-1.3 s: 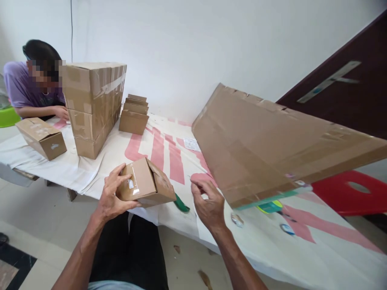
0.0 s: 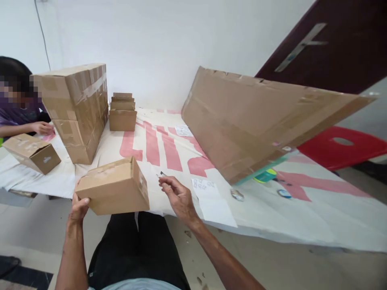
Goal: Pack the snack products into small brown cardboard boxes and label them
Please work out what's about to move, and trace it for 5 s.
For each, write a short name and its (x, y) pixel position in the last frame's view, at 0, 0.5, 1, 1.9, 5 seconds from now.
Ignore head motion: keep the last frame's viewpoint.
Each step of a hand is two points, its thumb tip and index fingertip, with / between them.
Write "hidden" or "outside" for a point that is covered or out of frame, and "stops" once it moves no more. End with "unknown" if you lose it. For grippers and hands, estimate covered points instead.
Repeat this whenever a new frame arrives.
small white label sticker: (158, 176) (149, 181) (151, 183) (155, 186) hidden
right hand: (163, 182)/(159, 181) (154, 191)/(147, 186) (166, 187)/(160, 186) (159, 190)/(155, 188) (218, 187)/(215, 187)

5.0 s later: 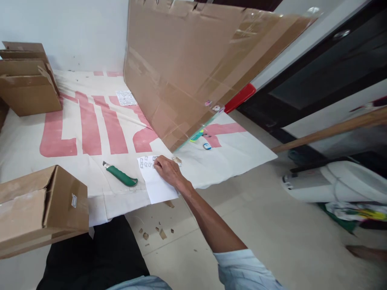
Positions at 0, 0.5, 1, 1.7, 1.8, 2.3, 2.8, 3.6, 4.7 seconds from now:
small brown cardboard box: hidden hidden hidden (41, 253) (41, 254) (38, 266) (34, 270) (39, 270) (21, 265)
green utility knife: (121, 175) (121, 175) (121, 175) (121, 175) (121, 175) (123, 180) (99, 178) (19, 243) (90, 252)
right hand: (157, 165)/(155, 166) (156, 166)/(154, 169) (159, 167)/(153, 164) (85, 220)/(85, 205) (88, 217)/(87, 203) (123, 188)/(121, 186) (91, 194)/(97, 187) (11, 254)/(41, 234) (92, 193)/(90, 186)

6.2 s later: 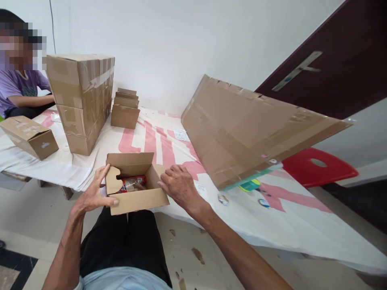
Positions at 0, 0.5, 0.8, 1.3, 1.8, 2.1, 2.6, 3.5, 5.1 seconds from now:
small brown cardboard box: (136, 187) (136, 187) (136, 188) (142, 189) (146, 186) (146, 186) (146, 186) (146, 186) (132, 139)
red snack packet: (132, 184) (130, 186) (131, 185) (145, 171) (150, 155) (138, 124) (132, 136) (146, 100) (128, 118)
left hand: (119, 201)/(110, 163) (118, 200)/(110, 164) (118, 199)/(110, 164) (122, 191)/(115, 162) (139, 164)/(138, 150) (128, 128)/(127, 124) (128, 140)/(125, 136) (132, 111)/(125, 92) (105, 146)/(103, 146)
right hand: (160, 181)/(164, 182) (145, 185)/(142, 184) (144, 183)/(144, 187) (162, 156)/(163, 163) (171, 135)/(165, 148) (160, 135)/(153, 130) (148, 138)/(147, 144) (170, 117)/(161, 114) (148, 129)/(148, 134)

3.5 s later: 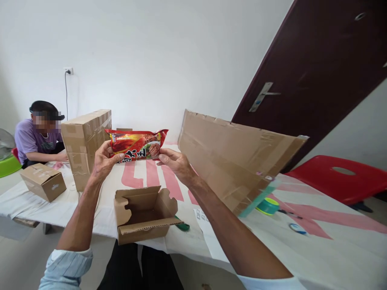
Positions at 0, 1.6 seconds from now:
small brown cardboard box: (145, 217) (134, 173)
red snack packet: (137, 145) (129, 155)
left hand: (126, 155)/(121, 142) (111, 181)/(109, 182)
right hand: (157, 155)/(152, 152) (148, 162)/(149, 167)

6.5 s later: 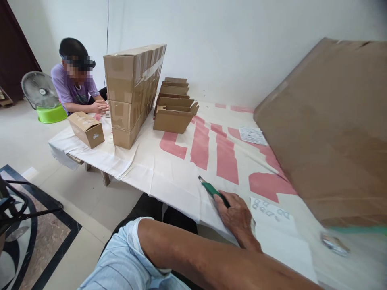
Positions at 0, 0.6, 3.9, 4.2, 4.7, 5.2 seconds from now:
green utility knife: (213, 192) (213, 190) (214, 185) (212, 181) stops
right hand: (215, 196)/(215, 192) (215, 194)/(214, 190) (217, 190)/(214, 186) (217, 188)/(214, 185) stops

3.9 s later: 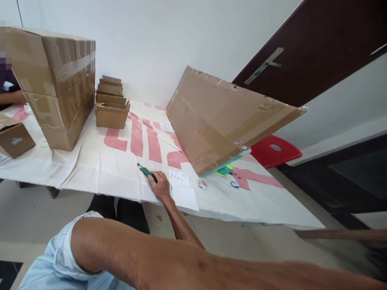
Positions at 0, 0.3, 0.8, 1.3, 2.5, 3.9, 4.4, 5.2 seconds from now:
small brown cardboard box: (15, 137) (15, 137) (15, 137) (15, 137) (15, 137) hidden (41, 156) (98, 170)

